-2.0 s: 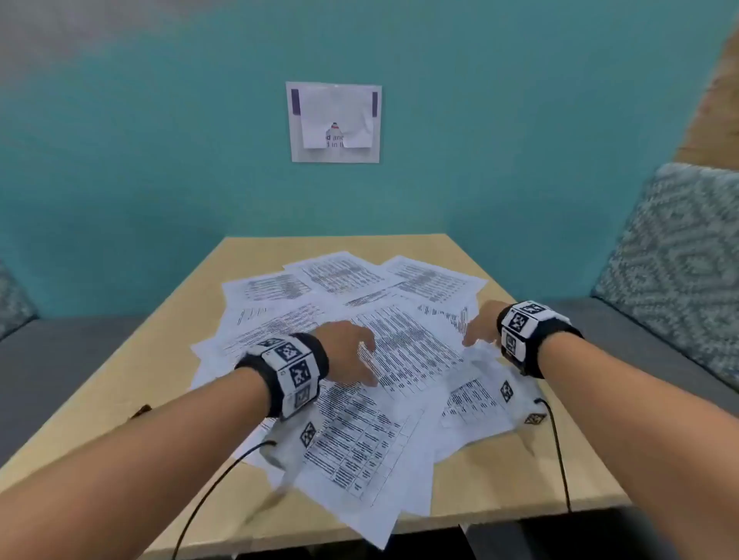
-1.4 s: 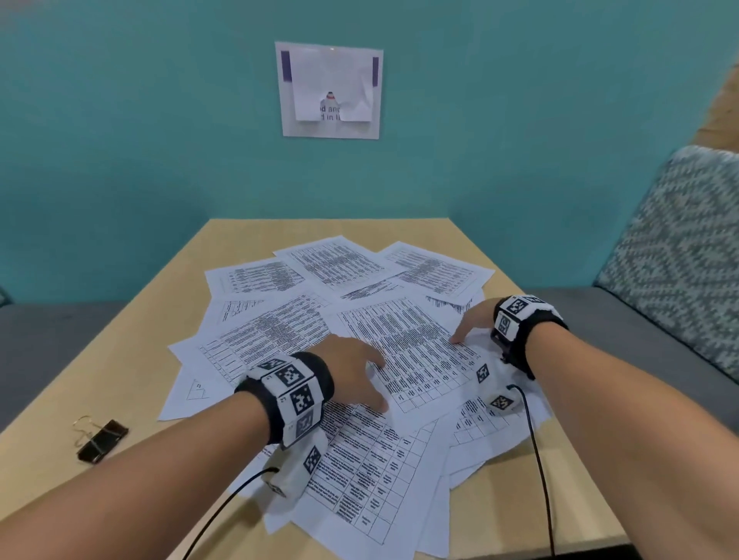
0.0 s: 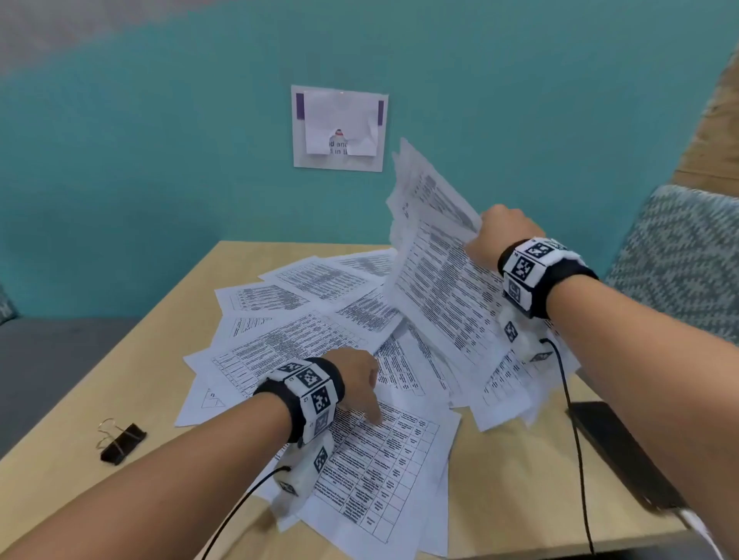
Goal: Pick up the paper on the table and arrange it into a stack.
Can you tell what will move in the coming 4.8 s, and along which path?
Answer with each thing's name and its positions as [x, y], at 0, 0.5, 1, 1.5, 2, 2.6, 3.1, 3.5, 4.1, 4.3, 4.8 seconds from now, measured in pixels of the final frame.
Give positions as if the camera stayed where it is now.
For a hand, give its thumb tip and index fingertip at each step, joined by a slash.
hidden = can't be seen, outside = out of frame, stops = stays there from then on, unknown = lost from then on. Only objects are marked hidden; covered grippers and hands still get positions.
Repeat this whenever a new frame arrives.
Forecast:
stack of printed sheets: [450, 289] [392, 177] [357, 229] [338, 224] [334, 222] [340, 235] [315, 211] [284, 187] [325, 197] [326, 194] [344, 227]
left hand: [383, 418]/[369, 390] [334, 311]/[342, 306] [330, 245]/[325, 229] [315, 245]/[306, 231] [309, 244]/[300, 228] [314, 252]/[306, 235] [286, 228]/[280, 217] [275, 221]/[247, 218] [316, 231]/[317, 230] [325, 235]/[323, 239] [263, 196]/[290, 195]
right hand: [481, 243]/[485, 247] [428, 185]/[467, 190] [399, 242]/[419, 235] [390, 254]/[394, 238] [388, 250]/[395, 247] [387, 264]/[385, 258] [398, 244]/[400, 241] [363, 238]/[350, 249] [376, 250]/[371, 254] [373, 255]/[362, 252] [389, 271]/[391, 261]

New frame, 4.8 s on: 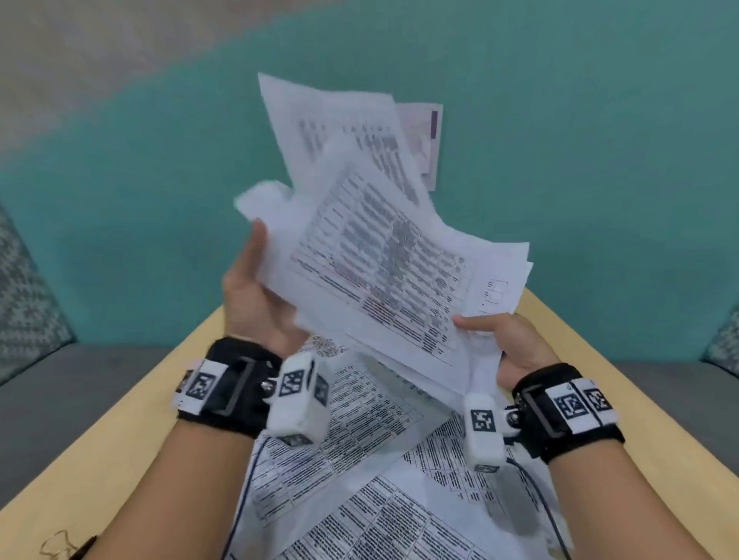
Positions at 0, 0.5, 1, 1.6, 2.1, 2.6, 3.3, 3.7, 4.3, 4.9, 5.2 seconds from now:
stack of printed sheets: [387, 263] [407, 345] [404, 317] [422, 243] [333, 245] [392, 297] [393, 308] [334, 285] [413, 288] [410, 269] [394, 306]
left hand: [275, 225]/[316, 222] [312, 313]/[312, 288] [307, 306]/[303, 293] [333, 275]/[314, 293] [324, 270]/[287, 275] [364, 308]/[337, 274] [346, 320]/[343, 284] [305, 305]/[288, 280] [330, 318]/[344, 282] [336, 283]/[335, 267] [340, 292]/[335, 273]
right hand: [447, 321]/[449, 304] [482, 344]/[482, 323] [472, 317]/[478, 304] [472, 291]/[483, 301] [462, 285]/[480, 272] [499, 240]/[488, 253] [522, 241]/[548, 234] [575, 235]/[597, 248] [447, 283]/[464, 266] [443, 281]/[455, 266] [442, 301]/[441, 281]

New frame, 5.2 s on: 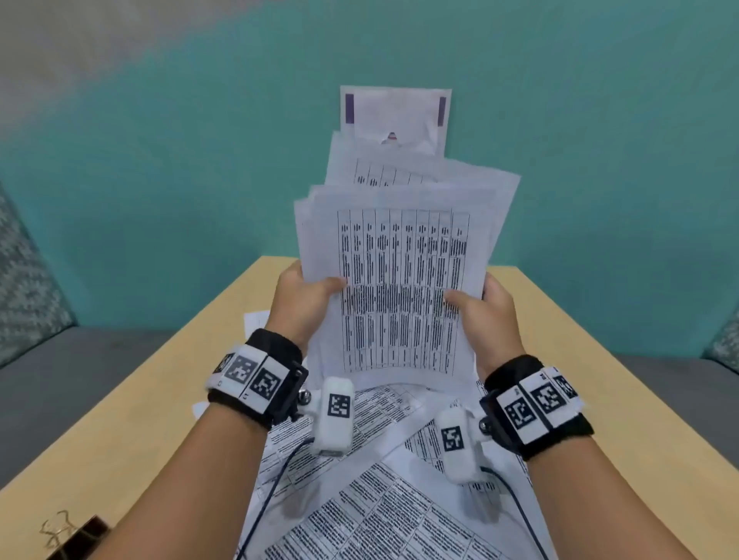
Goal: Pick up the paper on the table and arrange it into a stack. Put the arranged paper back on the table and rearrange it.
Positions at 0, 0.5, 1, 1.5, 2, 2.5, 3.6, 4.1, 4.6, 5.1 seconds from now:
stack of printed sheets: [398, 294] [370, 221] [426, 272] [409, 318] [402, 314] [425, 256] [401, 300] [381, 296] [360, 345] [356, 345]
left hand: [344, 279]/[339, 259] [318, 248]/[302, 254] [300, 257]/[289, 237] [318, 306]/[319, 286] [323, 315]/[328, 292] [332, 269]/[304, 270] [351, 302]/[347, 274] [333, 317]/[330, 274] [325, 390]/[311, 379] [323, 402]/[309, 382]
right hand: [447, 290]/[447, 269] [427, 285]/[424, 285] [486, 285]/[506, 279] [475, 302]/[476, 281] [479, 331]/[470, 296] [482, 288]/[498, 267] [448, 303]/[451, 276] [444, 271]/[445, 268] [480, 382]/[504, 378] [408, 387]/[454, 371]

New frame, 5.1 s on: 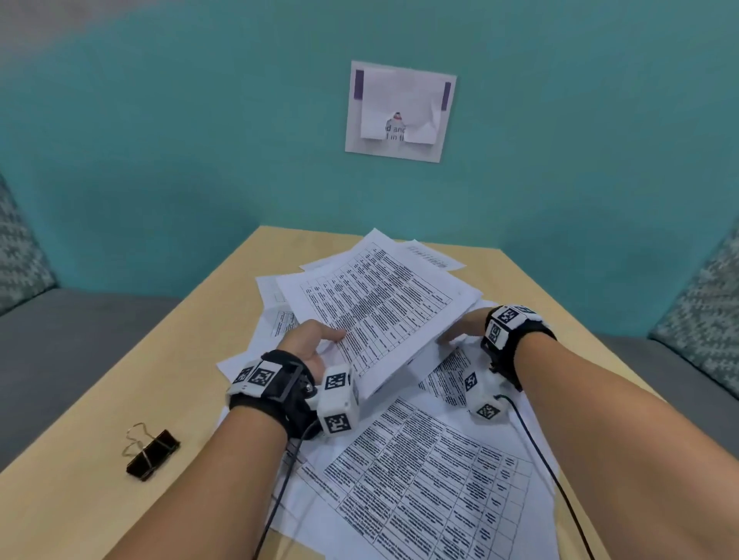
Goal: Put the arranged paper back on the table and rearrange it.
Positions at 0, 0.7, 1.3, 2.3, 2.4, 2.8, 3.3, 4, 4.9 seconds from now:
stack of printed sheets: [375, 303] [375, 304] [367, 303] [363, 302] [363, 301] [363, 301] [365, 303] [391, 297] [385, 340]
fanned bunch of printed sheets: hidden [459, 313] [447, 257] [473, 249] [480, 246] [506, 235] [535, 223] hidden hidden
left hand: [349, 349]/[330, 335] [351, 350]/[332, 334] [338, 339]/[310, 331] [336, 335]/[310, 326] [333, 332]/[310, 324] [333, 333]/[327, 328] [341, 342]/[329, 335] [282, 289]/[303, 296] [340, 333]/[328, 330]
right hand: [419, 341]/[453, 332] [432, 356]/[455, 342] [468, 326]/[475, 326] [520, 286]/[515, 291] [530, 283]/[527, 286] [559, 279]/[571, 276] [553, 273]/[558, 275] [485, 293]/[499, 304] [469, 328]/[471, 330]

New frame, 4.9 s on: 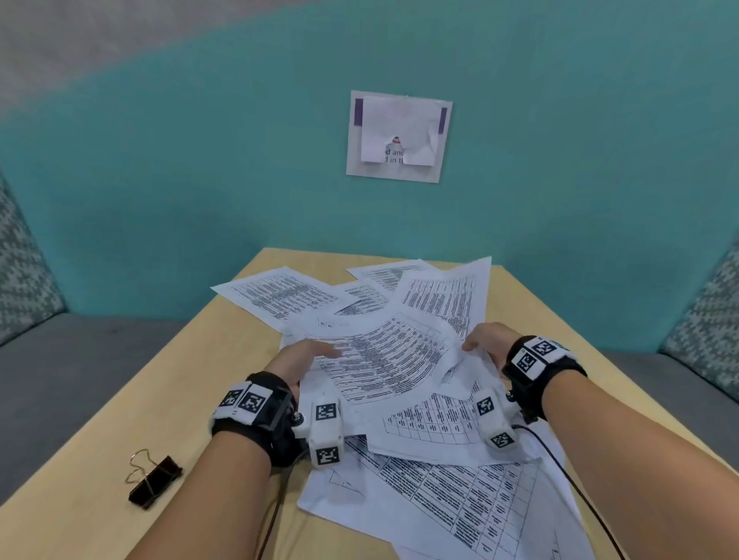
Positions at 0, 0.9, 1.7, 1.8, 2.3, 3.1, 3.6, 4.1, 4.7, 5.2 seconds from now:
stack of printed sheets: [387, 360] [400, 285] [411, 252] [416, 247] [410, 259] [424, 255] [436, 254] [434, 256] [389, 215] [419, 204]
left hand: [342, 355]/[330, 351] [341, 317]/[342, 292] [377, 277]/[358, 268] [369, 279]/[361, 263] [361, 272]/[348, 262] [366, 258]/[358, 251] [368, 267]/[364, 253] [368, 275]/[362, 258] [352, 239]/[315, 246] [376, 246]/[366, 245]
right hand: [471, 347]/[474, 349] [465, 309]/[451, 310] [471, 281]/[494, 284] [471, 283]/[488, 275] [463, 273]/[479, 273] [478, 266]/[491, 279] [476, 267]/[494, 283] [461, 276]/[468, 272] [477, 255]/[486, 256] [432, 270]/[430, 276]

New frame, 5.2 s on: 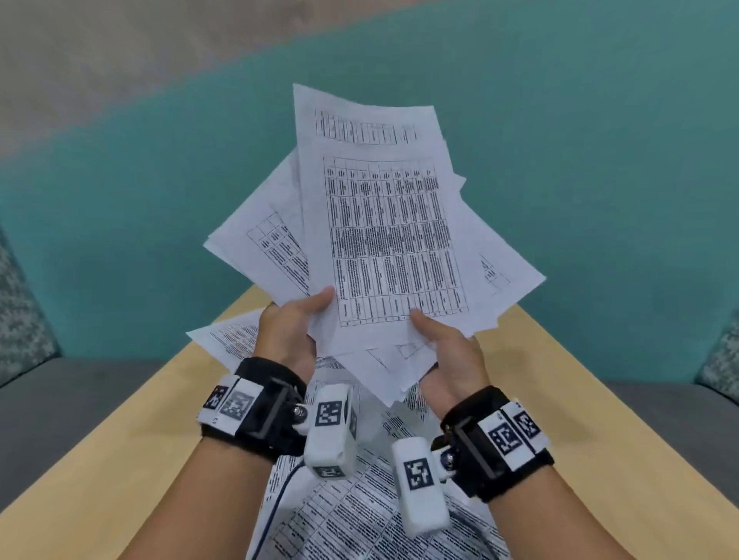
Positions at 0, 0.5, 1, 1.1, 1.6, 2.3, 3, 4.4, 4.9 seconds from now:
stack of printed sheets: [387, 242] [420, 256] [388, 286] [390, 291] [391, 297] [389, 326] [399, 299] [435, 275] [433, 278]
left hand: [338, 293]/[331, 290] [233, 234]/[289, 255] [307, 295]/[295, 288] [308, 306]/[298, 299] [313, 318]/[303, 318] [302, 339]/[300, 339] [278, 300]/[288, 305] [337, 328]/[344, 317] [345, 314]/[353, 300]
right hand: [405, 317]/[407, 321] [460, 317]/[456, 318] [459, 315]/[467, 306] [457, 320]/[463, 307] [460, 312]/[465, 304] [450, 329]/[452, 322] [462, 317]/[465, 307] [468, 319]/[475, 318] [460, 317]/[464, 322]

